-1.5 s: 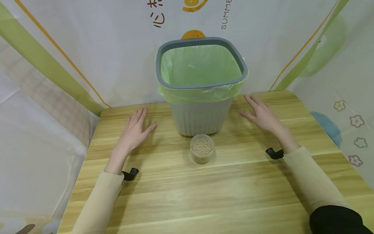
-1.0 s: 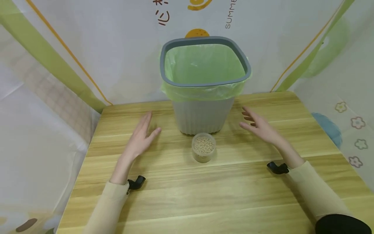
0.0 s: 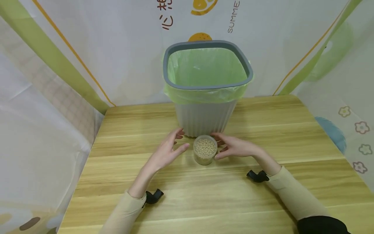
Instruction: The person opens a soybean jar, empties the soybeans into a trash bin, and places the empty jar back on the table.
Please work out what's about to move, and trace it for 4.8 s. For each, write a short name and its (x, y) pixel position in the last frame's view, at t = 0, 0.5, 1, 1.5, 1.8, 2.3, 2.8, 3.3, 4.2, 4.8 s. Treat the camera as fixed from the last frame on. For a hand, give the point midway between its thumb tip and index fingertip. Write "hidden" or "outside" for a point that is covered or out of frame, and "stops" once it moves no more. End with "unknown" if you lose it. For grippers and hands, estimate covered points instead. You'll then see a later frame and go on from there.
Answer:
clear plastic jar: (205, 151) (205, 151) (205, 151) (205, 148) (207, 148) (209, 166) (206, 160) (205, 148) (210, 168) (208, 167)
round translucent jar lid: (205, 146) (205, 147) (205, 147) (203, 143) (205, 142) (207, 157) (203, 154) (203, 144) (207, 161) (205, 161)
left hand: (183, 136) (198, 143) (202, 146) (202, 143) (200, 143) (211, 158) (207, 155) (204, 143) (206, 158) (207, 162)
right hand: (210, 146) (204, 150) (202, 151) (200, 148) (201, 149) (206, 161) (201, 159) (200, 149) (208, 165) (205, 167)

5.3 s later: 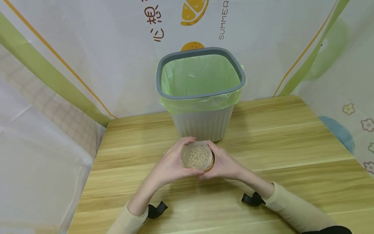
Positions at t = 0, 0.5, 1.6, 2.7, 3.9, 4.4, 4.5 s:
clear plastic jar: (200, 160) (200, 154) (214, 147) (225, 142) (275, 95) (287, 57) (284, 52)
round translucent jar lid: (197, 157) (197, 152) (181, 158) (194, 171) (189, 172) stops
left hand: (196, 156) (196, 151) (180, 157) (193, 171) (154, 115) (149, 91) (151, 89)
right hand: (194, 161) (198, 155) (210, 148) (221, 146) (265, 97) (276, 59) (273, 54)

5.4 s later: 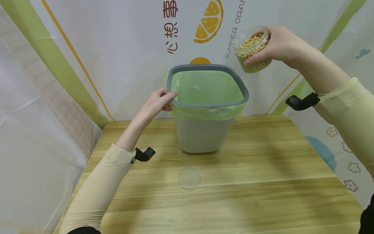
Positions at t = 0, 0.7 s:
clear plastic jar: (254, 51) (227, 53)
right hand: (245, 52) (220, 55)

